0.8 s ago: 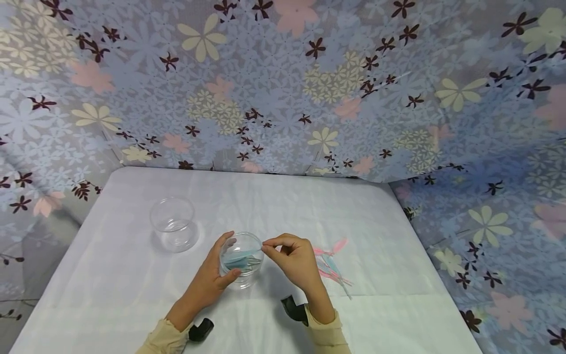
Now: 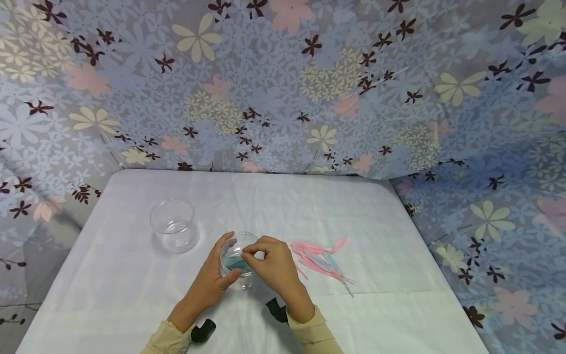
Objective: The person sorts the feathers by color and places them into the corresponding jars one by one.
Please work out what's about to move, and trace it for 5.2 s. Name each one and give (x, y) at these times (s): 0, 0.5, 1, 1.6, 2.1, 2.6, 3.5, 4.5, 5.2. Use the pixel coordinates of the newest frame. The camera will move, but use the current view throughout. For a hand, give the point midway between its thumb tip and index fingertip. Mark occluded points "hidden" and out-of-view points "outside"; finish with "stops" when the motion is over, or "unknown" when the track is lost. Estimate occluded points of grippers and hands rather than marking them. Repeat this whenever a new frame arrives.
light blue feather: (321, 262) (321, 262) (321, 262) (323, 259) (332, 230) (275, 227) (237, 256) (234, 260) hidden
right hand: (249, 253) (278, 250) (350, 274) (346, 279) (339, 255) (305, 237) (258, 250) (250, 252) (328, 251)

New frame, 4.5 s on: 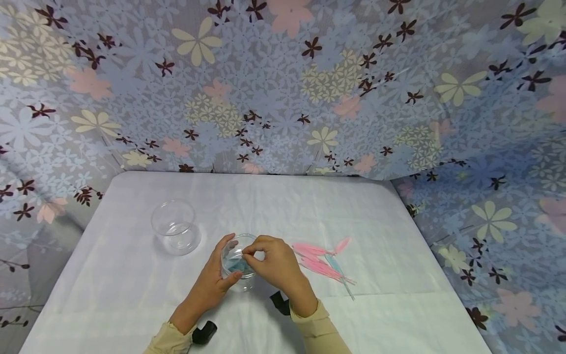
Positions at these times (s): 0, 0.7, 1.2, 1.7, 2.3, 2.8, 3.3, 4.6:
light blue feather: (335, 265) (335, 265) (335, 265) (339, 267) (366, 243) (275, 234) (248, 253) (234, 262)
right hand: (251, 254) (329, 252) (355, 290) (368, 281) (393, 248) (313, 237) (275, 247) (249, 254)

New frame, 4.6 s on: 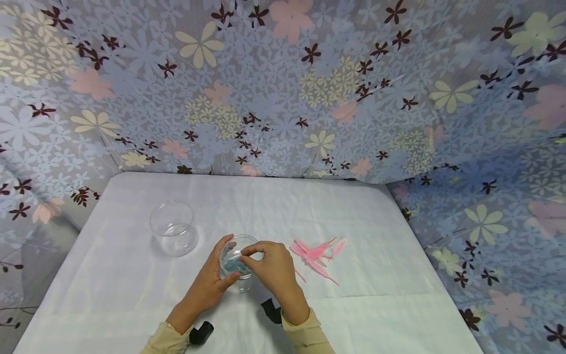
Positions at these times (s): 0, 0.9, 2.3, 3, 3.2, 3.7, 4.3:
clear jar with blue feathers: (240, 262) (231, 230) (229, 220) stops
clear jar for pink feathers: (173, 228) (173, 228) (173, 228) (175, 248) (214, 272) (241, 277) (245, 276)
left hand: (245, 252) (237, 230) (172, 212) (179, 240) (218, 259) (252, 272) (257, 272)
right hand: (248, 255) (290, 239) (351, 278) (340, 282) (339, 282) (341, 283) (342, 270)

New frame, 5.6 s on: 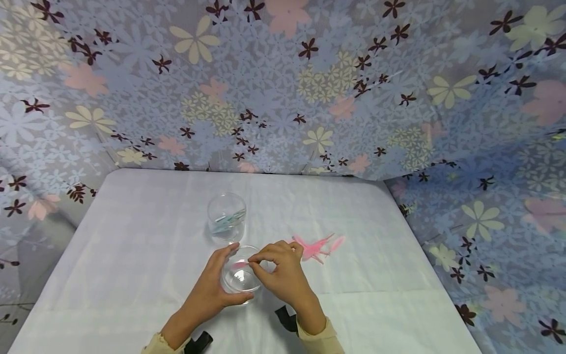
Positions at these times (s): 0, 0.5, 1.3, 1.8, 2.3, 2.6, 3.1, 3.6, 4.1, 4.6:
pink feather: (241, 265) (237, 268) (246, 277) stops
pink feather: (284, 258) (284, 258) (284, 258) (282, 257) (281, 267) (280, 270) (285, 251) (266, 255) (242, 264) (237, 268)
right hand: (257, 263) (251, 265) (312, 271) (304, 273) (305, 273) (304, 275) (313, 257) (300, 254) (266, 260) (254, 262)

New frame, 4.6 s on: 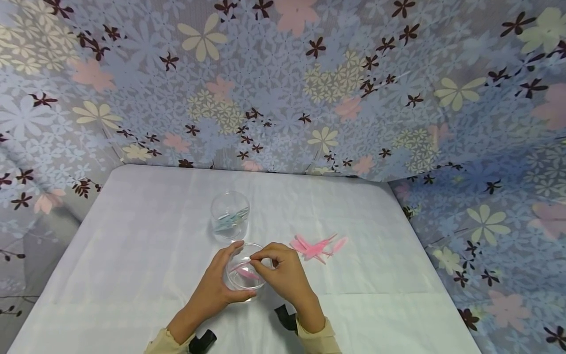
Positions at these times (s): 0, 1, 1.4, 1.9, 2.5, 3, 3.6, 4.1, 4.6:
right hand: (257, 260) (336, 230) (337, 242) (337, 244) (339, 244) (344, 245) (354, 244) (359, 243) (373, 237)

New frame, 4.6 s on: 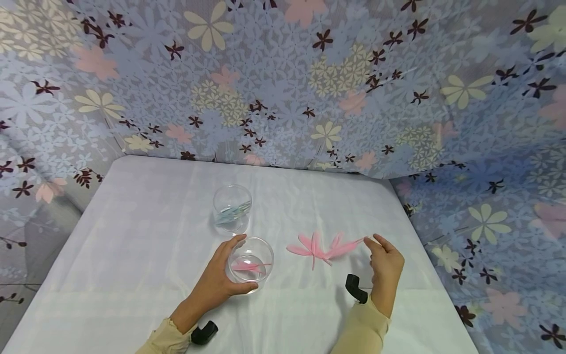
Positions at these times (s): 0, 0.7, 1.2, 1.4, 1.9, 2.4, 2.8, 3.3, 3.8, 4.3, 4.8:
pink feather: (344, 248) (279, 232) (251, 253) (246, 257) (241, 264) (240, 266) (240, 266) (240, 266) hidden hidden hidden
right hand: (374, 233) (310, 223) (273, 241) (264, 246) (252, 256) (249, 259) (251, 258) (250, 261) (308, 240) (327, 258) (330, 255)

